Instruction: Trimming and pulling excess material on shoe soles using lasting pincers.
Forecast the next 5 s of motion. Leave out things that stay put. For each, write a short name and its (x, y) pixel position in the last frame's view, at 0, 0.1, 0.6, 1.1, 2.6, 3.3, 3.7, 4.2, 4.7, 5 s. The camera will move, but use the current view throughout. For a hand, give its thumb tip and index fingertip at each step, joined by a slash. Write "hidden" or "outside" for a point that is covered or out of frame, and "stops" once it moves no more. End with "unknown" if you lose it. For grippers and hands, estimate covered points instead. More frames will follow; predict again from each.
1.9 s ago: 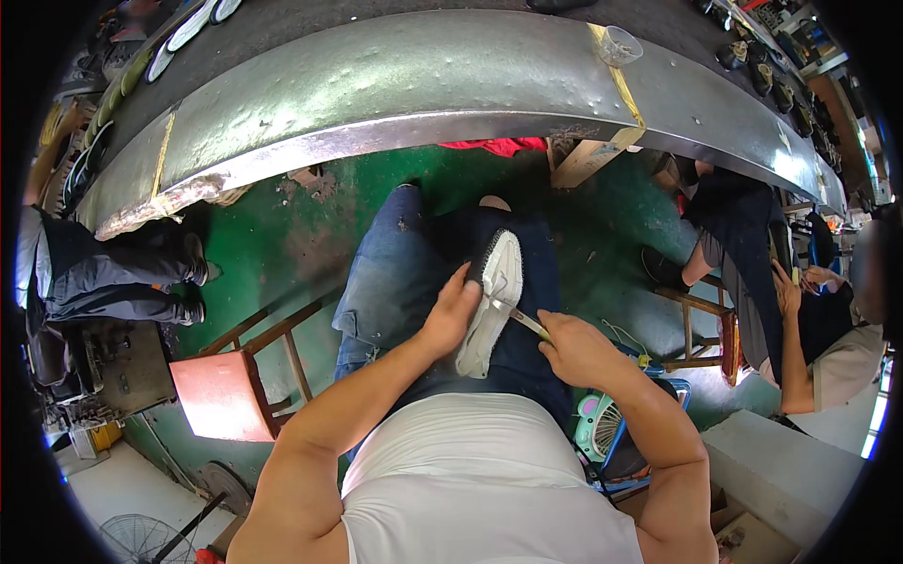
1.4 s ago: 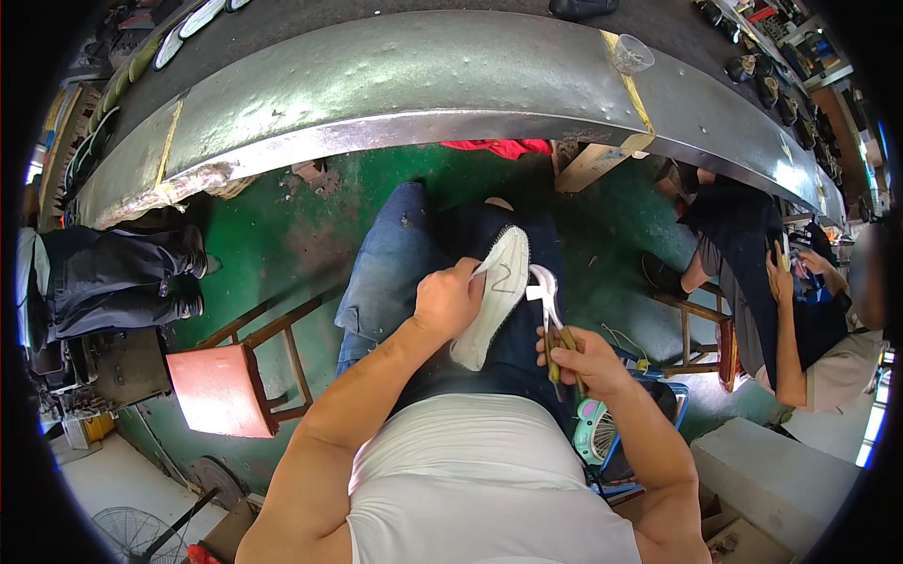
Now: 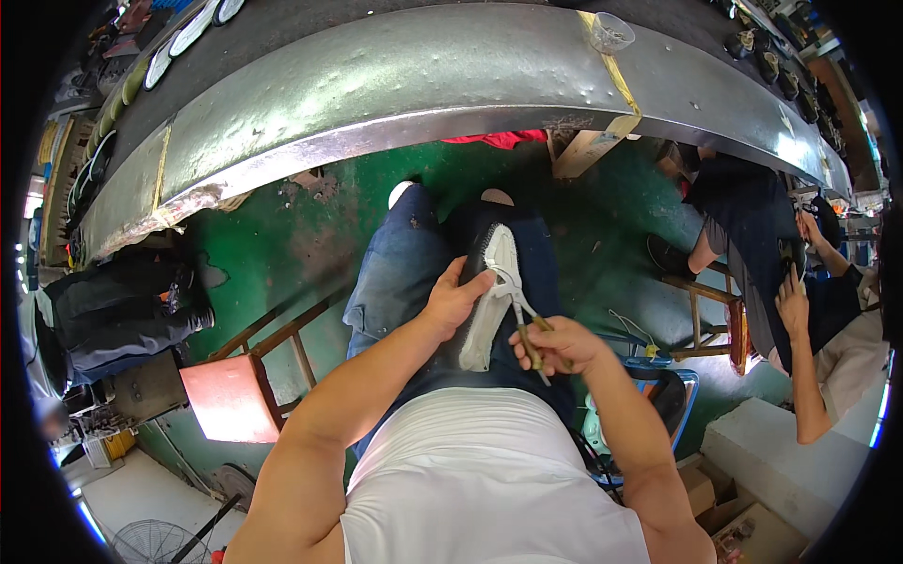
metal lasting pincers: (522, 310) (535, 303) (538, 285) (521, 342) (688, 120) (681, 85) (684, 94) (691, 102) (689, 89) (672, 77)
black shoe on a last: (488, 296) (489, 295) (485, 295) (495, 298) (394, 114) outside outside stops
black shoe on a last: hidden hidden hidden hidden outside outside outside outside (320, 44) (261, 141)
black shoe on a last: hidden hidden hidden hidden outside outside outside outside (287, 30) (219, 120)
left hand: (491, 271)/(483, 257) (494, 270)/(471, 258) (496, 276)/(464, 262) (506, 285)/(474, 258) (347, 167)/(355, 107) outside outside outside (262, 54)/(252, 58) (206, 200)/(188, 190)
right hand: (529, 333)/(514, 340) (545, 331)/(531, 339) (544, 313)/(553, 321) (538, 365)/(544, 368) (689, 145)/(696, 133) (687, 96)/(703, 91) (689, 101)/(703, 96) (691, 105)/(706, 101) (691, 97)/(705, 91) (537, 2)/outside

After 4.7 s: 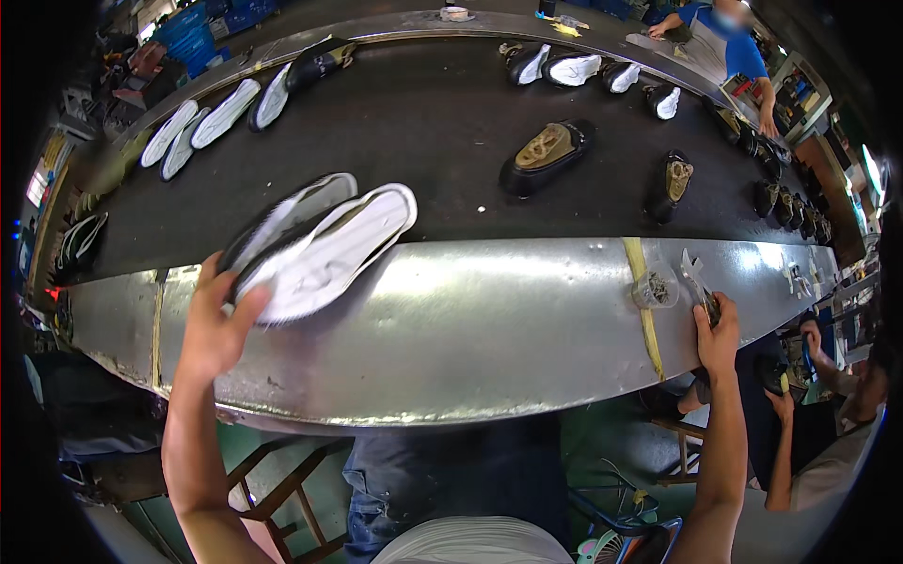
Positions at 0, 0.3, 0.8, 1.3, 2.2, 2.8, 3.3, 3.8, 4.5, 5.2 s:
metal lasting pincers: (700, 289) (690, 303) (690, 303) (690, 303) (690, 303) (690, 303) (680, 313) (548, 510) (506, 487) (520, 487)
black shoe on a last: (546, 157) (546, 157) (556, 178) (430, 462) (444, 501) (628, 274) (642, 526) stops
black shoe on a last: (327, 257) (272, 367) (270, 367) (270, 367) (270, 367) (279, 362) (313, 377) (479, 522) (478, 510) (483, 499)
black shoe on a last: (286, 221) (221, 331) (226, 324) stops
left hand: (264, 294)/(250, 278) (229, 442)/(201, 413) (378, 460)/(352, 425) (403, 447)/(436, 355) (362, 355)/(378, 304) (310, 321)/(278, 264) (344, 353)/(317, 291) (476, 503)/(473, 465) (473, 477)/(474, 452) (488, 471)/(488, 445)
right hand: (702, 309)/(715, 296) (581, 254)/(599, 212) (559, 183)/(564, 165) (459, 481)/(468, 373) (441, 445)/(436, 375) (580, 198)/(593, 166) (675, 336)/(687, 316) (549, 537)/(541, 527) (510, 514)/(510, 503) (522, 516)/(524, 507)

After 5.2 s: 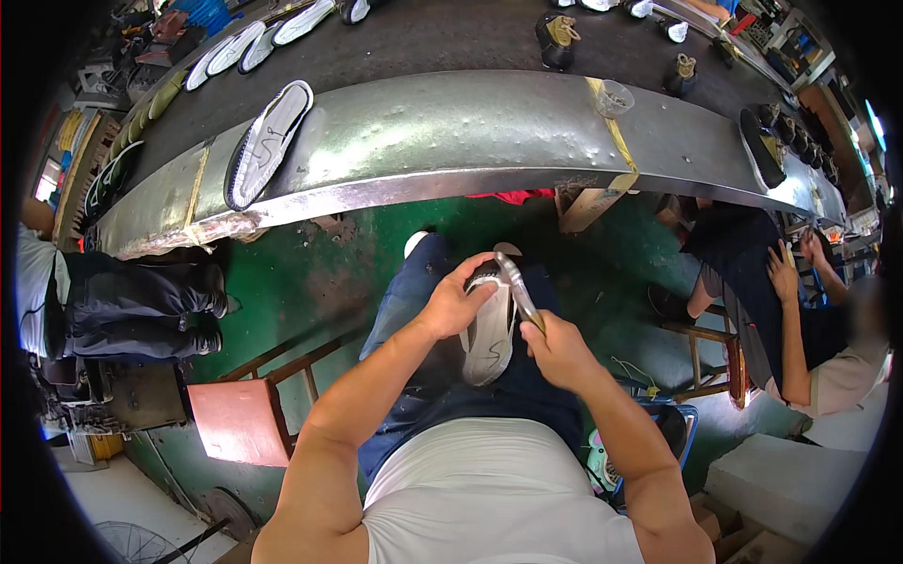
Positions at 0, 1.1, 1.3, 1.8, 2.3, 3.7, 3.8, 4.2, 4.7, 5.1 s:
metal lasting pincers: (522, 298) (519, 359) (516, 356) (515, 361) (520, 316) (554, 338) (562, 338) (562, 341) (523, 355) (524, 354)
black shoe on a last: (487, 327) (508, 325) (502, 326) (500, 320) (503, 316) (503, 310) (501, 298) (495, 328) (499, 338) (505, 336)
left hand: (491, 286)/(492, 262) (495, 377)/(471, 318) (483, 376)/(466, 326) (467, 320)/(474, 316) (486, 327)/(479, 298) (470, 361)/(478, 296) (467, 334)/(479, 271) (529, 267)/(515, 250) (476, 333)/(476, 325) (481, 336)/(482, 337)
right hand: (525, 328)/(528, 328) (553, 382)/(545, 346) (564, 381)/(551, 346) (531, 380)/(535, 369) (541, 340)/(541, 321) (553, 360)/(547, 368) (561, 361)/(551, 367) (553, 371)/(552, 364) (537, 390)/(531, 385) (537, 383)/(534, 379)

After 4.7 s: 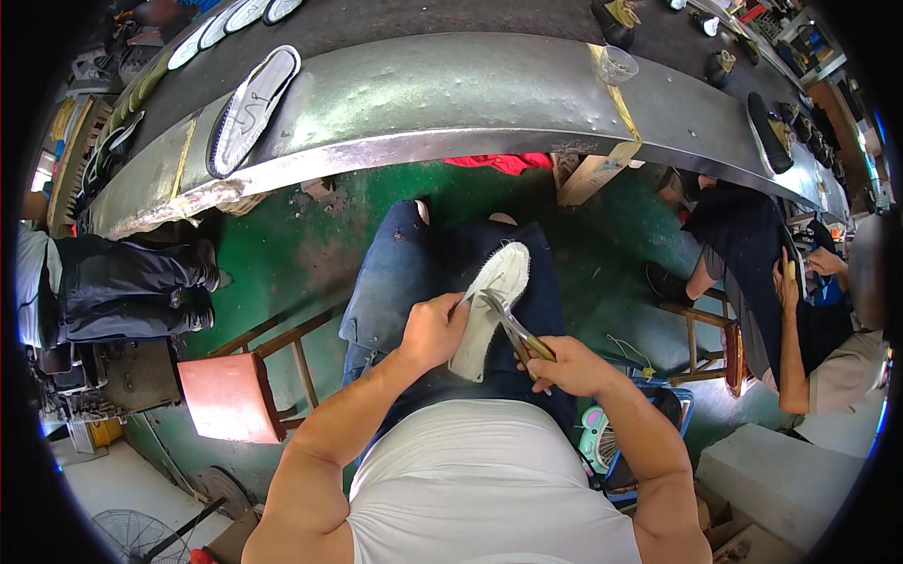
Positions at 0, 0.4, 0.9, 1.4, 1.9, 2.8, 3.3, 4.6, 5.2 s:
metal lasting pincers: (515, 329) (516, 328) (520, 304) (510, 316) (537, 325) (545, 294) (508, 340) (528, 381) (541, 324)
black shoe on a last: (490, 310) (494, 309) (497, 312) (488, 300) (502, 309) (496, 312) (489, 311) (502, 314) (461, 184)
left hand: (465, 304)/(466, 297) (470, 308)/(471, 309) (475, 286)/(486, 275) (480, 283)/(477, 266) (507, 293)/(497, 274) (506, 295)/(491, 281) (503, 292)/(499, 285) (486, 362)/(464, 307) (406, 244)/(408, 206)
right hand: (528, 367)/(522, 361) (529, 359)/(525, 354) (549, 330)/(558, 325) (507, 344)/(511, 353) (545, 353)/(534, 361) (550, 315)/(561, 328) (528, 358)/(532, 341) (552, 394)/(555, 387) (545, 338)/(533, 350)

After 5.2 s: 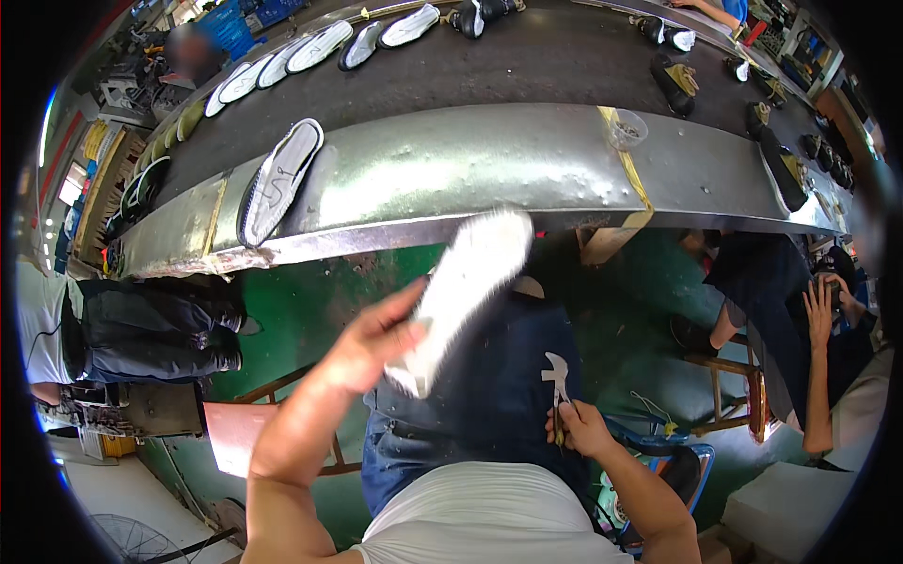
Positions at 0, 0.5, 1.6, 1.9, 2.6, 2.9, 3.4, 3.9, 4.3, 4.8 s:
metal lasting pincers: (559, 391) (550, 386) (545, 392) (517, 387) (502, 376) (549, 418) (521, 394) (547, 350) (569, 371) (535, 411)
black shoe on a last: (461, 299) (426, 63) (369, 106) stops
black shoe on a last: (279, 182) (279, 182) (470, 382) (480, 384) (471, 386) (474, 399) (487, 436) (508, 375) (523, 375) (528, 382)
left hand: (425, 326)/(428, 286) (414, 102)/(411, 88) (473, 353)/(463, 309) (475, 346)/(478, 312) (463, 344)/(464, 317) (476, 416)/(457, 354) (494, 470)/(469, 419) (481, 367)/(485, 368) (492, 408)/(514, 357) (506, 418)/(500, 372)
right hand: (562, 404)/(550, 415) (556, 397)/(543, 413) (543, 423)/(542, 416) (513, 421)/(506, 413) (521, 410)/(528, 392) (536, 447)/(540, 425) (500, 428)/(497, 401) (516, 388)/(537, 370) (546, 385)/(555, 376) (557, 429)/(560, 403)

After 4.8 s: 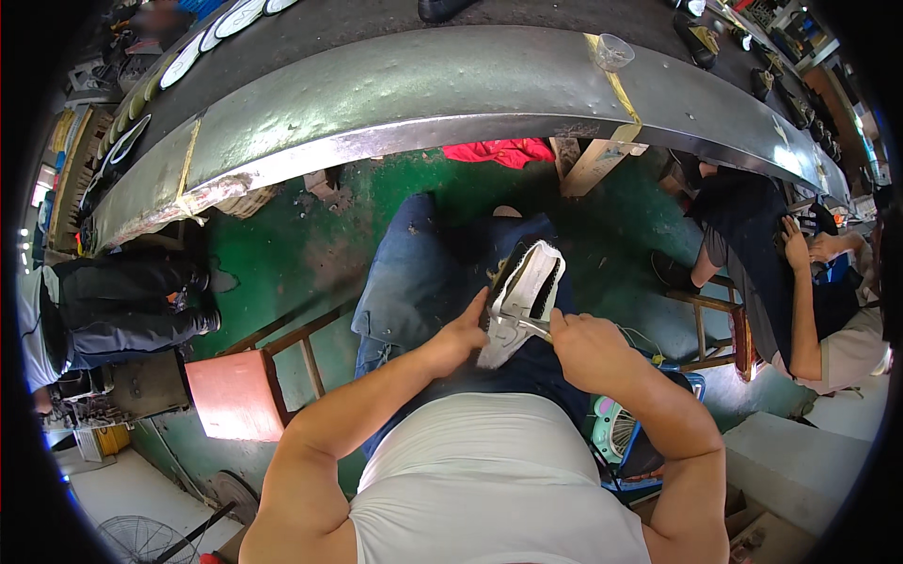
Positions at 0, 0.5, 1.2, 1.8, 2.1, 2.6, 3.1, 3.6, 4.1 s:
metal lasting pincers: (531, 326) (525, 312) (535, 281) (583, 296) (581, 300) (535, 313) (530, 290) (532, 314) (538, 275)
black shoe on a last: (519, 300) (506, 291) (512, 290) (506, 271) (505, 277) (503, 299) stops
left hand: (501, 336)/(490, 289) (467, 281)/(471, 280) (499, 313)/(511, 275) (471, 309)/(465, 241) (539, 212)/(522, 210) (488, 285)/(478, 291) (483, 268)/(494, 269) (510, 272)/(506, 263) (526, 286)/(507, 273)
right hand: (555, 344)/(556, 317) (541, 334)/(544, 311) (541, 298)/(551, 296) (567, 328)/(566, 321) (565, 328)/(565, 321) (551, 345)/(547, 340) (543, 316)/(556, 313) (535, 333)/(526, 338) (548, 292)/(557, 301)

